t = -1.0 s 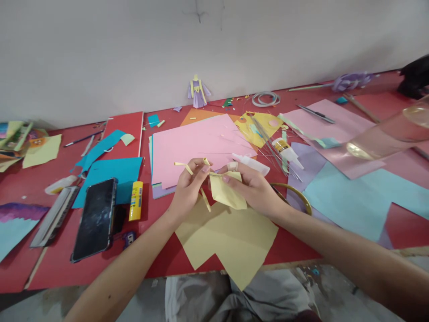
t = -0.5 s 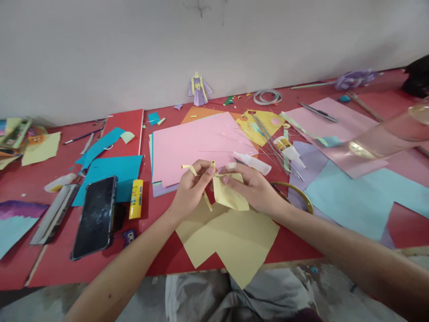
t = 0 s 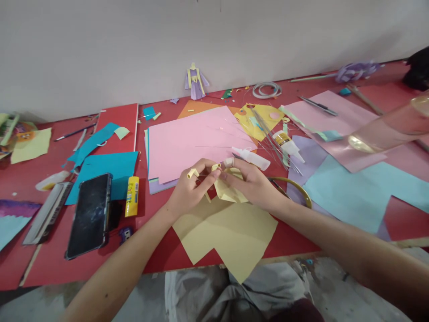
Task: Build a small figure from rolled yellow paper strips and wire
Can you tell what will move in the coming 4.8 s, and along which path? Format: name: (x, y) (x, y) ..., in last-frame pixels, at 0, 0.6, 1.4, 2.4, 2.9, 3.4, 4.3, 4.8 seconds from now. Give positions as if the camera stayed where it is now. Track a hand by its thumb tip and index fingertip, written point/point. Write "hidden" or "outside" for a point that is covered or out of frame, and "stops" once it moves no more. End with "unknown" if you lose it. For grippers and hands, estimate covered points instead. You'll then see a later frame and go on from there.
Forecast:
right hand: (220, 172)/(218, 174) (219, 174)/(219, 176) (218, 175)/(220, 178) (220, 178)/(223, 182) (226, 167)/(215, 171) (228, 165)/(214, 169) (226, 169)/(215, 166) (226, 168)/(217, 170)

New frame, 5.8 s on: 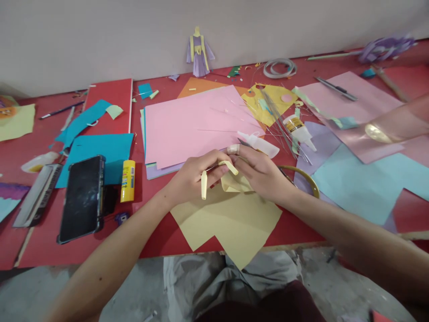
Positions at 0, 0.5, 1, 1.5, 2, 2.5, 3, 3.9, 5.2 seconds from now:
wire figure with rolled yellow paper limbs: (217, 170) (218, 172) (221, 177) (223, 178) (226, 178) (227, 180) (226, 180) (225, 182) (223, 192)
left hand: (229, 167)/(230, 170) (228, 169)/(229, 170) (226, 172)/(228, 173) (226, 174)/(229, 174) (226, 175)/(227, 175) (223, 176)/(226, 175) (223, 177)/(226, 176) (220, 177)/(226, 176) (224, 180)/(227, 182)
right hand: (229, 157)/(226, 167) (229, 158)/(225, 167) (230, 158)/(225, 168) (229, 159)/(226, 168) (231, 160)/(230, 170) (231, 162)/(231, 171) (231, 162)/(230, 171) (231, 163)/(231, 172) (227, 161)/(215, 166)

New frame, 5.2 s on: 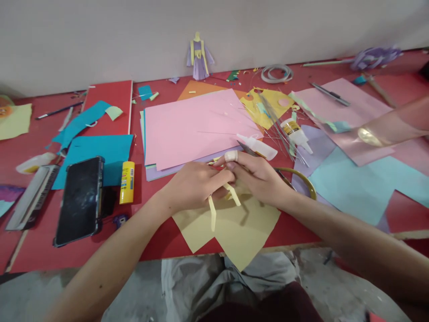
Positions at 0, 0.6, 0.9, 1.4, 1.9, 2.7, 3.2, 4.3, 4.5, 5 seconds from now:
wire figure with rolled yellow paper limbs: (223, 193) (224, 198) (223, 201) (223, 203) (221, 202) (214, 183) (215, 185) (220, 191) (220, 192) (220, 195)
small yellow paper piece: (235, 183) (233, 177) (233, 178) (230, 179) (229, 175) (240, 165) (243, 166) (228, 167) (228, 167) (232, 170)
left hand: (224, 181)/(227, 183) (234, 196)/(226, 187) (236, 206)/(227, 189) (228, 185)/(227, 189) (231, 187)/(223, 190) (226, 180)/(224, 168) (226, 180)/(245, 161) (223, 181)/(241, 167) (222, 180)/(240, 167) (225, 181)/(240, 171)
right hand: (227, 163)/(215, 168) (232, 158)/(217, 161) (233, 158)/(218, 161) (226, 162)/(214, 166) (232, 163)/(220, 167) (228, 169)/(227, 157) (231, 165)/(228, 157) (236, 173)/(215, 170) (235, 174)/(213, 166) (234, 179)/(216, 172)

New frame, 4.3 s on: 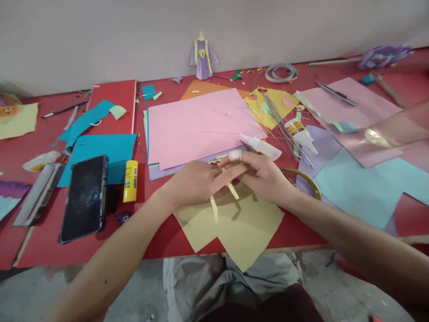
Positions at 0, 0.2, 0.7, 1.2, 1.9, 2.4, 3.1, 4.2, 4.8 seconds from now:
wire figure with rolled yellow paper limbs: (223, 191) (223, 192) (223, 195) (223, 194) (221, 195) (222, 190) (218, 183) (222, 184) (222, 184)
small yellow paper piece: (231, 167) (231, 167) (236, 170) (241, 168) (247, 172) (244, 167) (239, 170) (242, 179) (242, 179)
left hand: (226, 181)/(244, 167) (225, 180)/(244, 167) (228, 181)/(244, 172) (234, 186)/(243, 167) (231, 186)/(249, 162) (232, 184)/(248, 158) (230, 177)/(235, 153) (226, 173)/(236, 158) (225, 174)/(235, 158)
right hand: (240, 173)/(219, 170) (239, 175)/(217, 166) (237, 179)/(219, 171) (228, 176)/(221, 170) (226, 181)/(221, 169) (230, 168)/(221, 165) (229, 176)/(220, 165) (231, 179)/(225, 185) (231, 179)/(222, 183)

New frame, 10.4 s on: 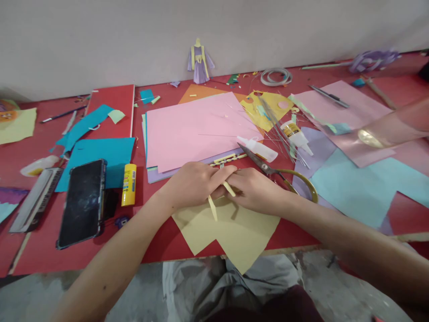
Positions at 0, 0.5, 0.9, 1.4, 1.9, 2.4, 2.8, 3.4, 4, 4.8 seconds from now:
wire figure with rolled yellow paper limbs: (221, 191) (221, 190) (221, 192) (214, 189) (213, 175) (212, 171) (215, 173) (224, 182) stops
small yellow paper piece: hidden hidden hidden (228, 181) (230, 169) (233, 165) (231, 167) (232, 166) (232, 169) (226, 171)
left hand: (224, 182)/(232, 170) (224, 181)/(231, 170) (225, 183)/(232, 170) (236, 203)/(232, 160) (231, 179)/(217, 152) (232, 180)/(213, 147) (234, 183)/(217, 147) (227, 192)/(241, 152) (234, 176)/(238, 145) (232, 180)/(235, 154)
right hand: (228, 187)/(227, 193) (228, 188)/(226, 191) (229, 188)/(227, 193) (226, 177)/(218, 180) (233, 161)/(223, 159) (237, 154)/(228, 152) (231, 156)/(224, 154) (232, 156)/(226, 151) (230, 158)/(224, 154) (228, 163)/(222, 158)

